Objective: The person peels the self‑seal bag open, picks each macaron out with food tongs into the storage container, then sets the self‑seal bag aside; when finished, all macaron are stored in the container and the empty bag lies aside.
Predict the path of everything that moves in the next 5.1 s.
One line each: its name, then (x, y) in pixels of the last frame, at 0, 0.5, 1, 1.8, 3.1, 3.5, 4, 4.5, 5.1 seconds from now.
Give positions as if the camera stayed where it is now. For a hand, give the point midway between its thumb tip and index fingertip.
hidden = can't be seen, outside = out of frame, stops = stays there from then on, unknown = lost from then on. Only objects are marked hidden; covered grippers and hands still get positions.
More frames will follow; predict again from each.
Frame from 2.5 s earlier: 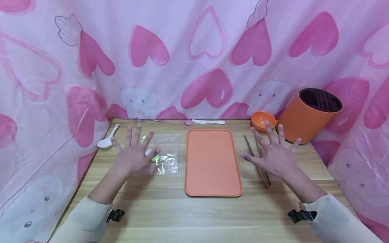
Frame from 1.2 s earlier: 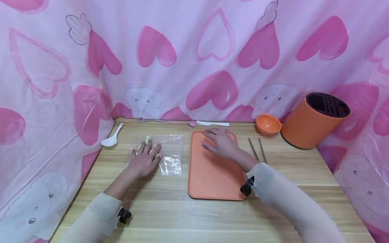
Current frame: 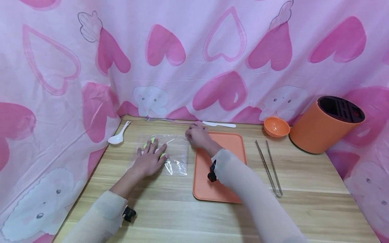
right hand: (188, 138) (189, 138) (187, 137) (183, 138) (182, 145) (183, 145) (188, 142) (182, 149) (187, 152)

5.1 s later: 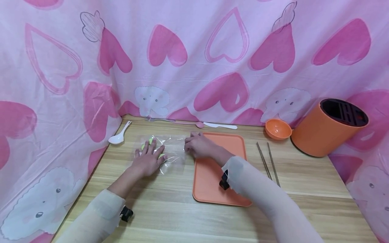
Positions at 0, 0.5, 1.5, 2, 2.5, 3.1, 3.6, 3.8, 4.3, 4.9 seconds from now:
metal food tongs: (270, 169) (270, 169) (270, 169) (270, 169) (270, 169) (270, 169) (270, 169) (270, 169) (270, 169) (280, 172)
left hand: (165, 151) (165, 151) (164, 151) (162, 149) (148, 153) (143, 153) stops
right hand: (187, 153) (184, 159) (187, 164) (186, 157) (186, 158) (186, 157) (208, 148) (222, 148) (256, 153) (271, 171)

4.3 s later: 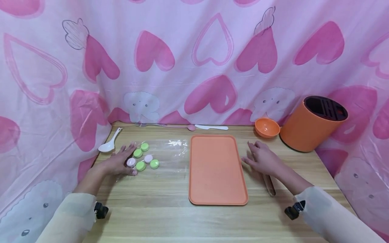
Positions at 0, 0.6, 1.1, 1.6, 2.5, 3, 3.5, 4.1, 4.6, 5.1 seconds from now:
metal food tongs: (266, 177) (263, 168) (262, 166) (252, 156) (216, 160) (207, 165) (203, 165) (204, 165) (197, 168) (185, 167)
right hand: (247, 152) (262, 169) (264, 168) (253, 159) (219, 163) (210, 169) (205, 172) (206, 173) (201, 176) (191, 173)

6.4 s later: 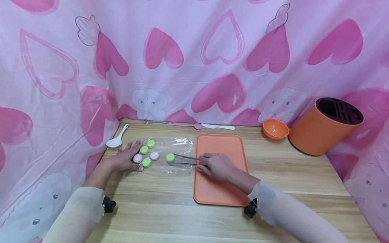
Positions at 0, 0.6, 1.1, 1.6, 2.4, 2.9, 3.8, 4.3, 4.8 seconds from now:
metal food tongs: (197, 162) (212, 157) (225, 152) (230, 151) (229, 151) (229, 149) (212, 162) (202, 163) (186, 162)
green macaron: (170, 158) (186, 151) (199, 143) (204, 141) stops
right hand: (199, 166) (214, 162) (226, 156) (230, 155) (231, 156) (228, 153) (215, 168) (205, 169) (190, 167)

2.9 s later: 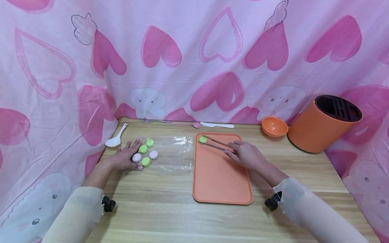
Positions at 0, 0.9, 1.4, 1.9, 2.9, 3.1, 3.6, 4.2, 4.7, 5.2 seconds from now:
metal food tongs: (228, 148) (211, 161) (201, 162) (185, 161) (178, 159) (178, 159) (182, 158) (195, 154) (208, 152) (221, 152)
pale pink macaron: (154, 155) (154, 155) (154, 155) (154, 155) (153, 155) (152, 155) (156, 154) (170, 149) (182, 147) (195, 144)
right hand: (227, 152) (214, 166) (204, 167) (189, 166) (183, 164) (182, 164) (185, 163) (198, 159) (211, 158) (224, 157)

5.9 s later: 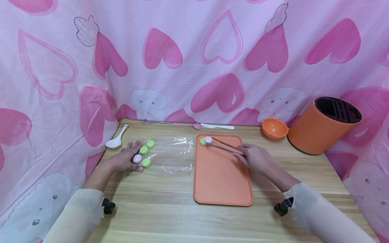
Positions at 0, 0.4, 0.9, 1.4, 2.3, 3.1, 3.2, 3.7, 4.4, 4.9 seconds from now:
metal food tongs: (235, 150) (238, 150) (237, 151) (237, 151) (211, 161) (186, 164) (183, 164) (175, 163) stops
right hand: (237, 154) (240, 156) (239, 157) (239, 155) (215, 167) (190, 170) (188, 170) (182, 169) (178, 170) (181, 169)

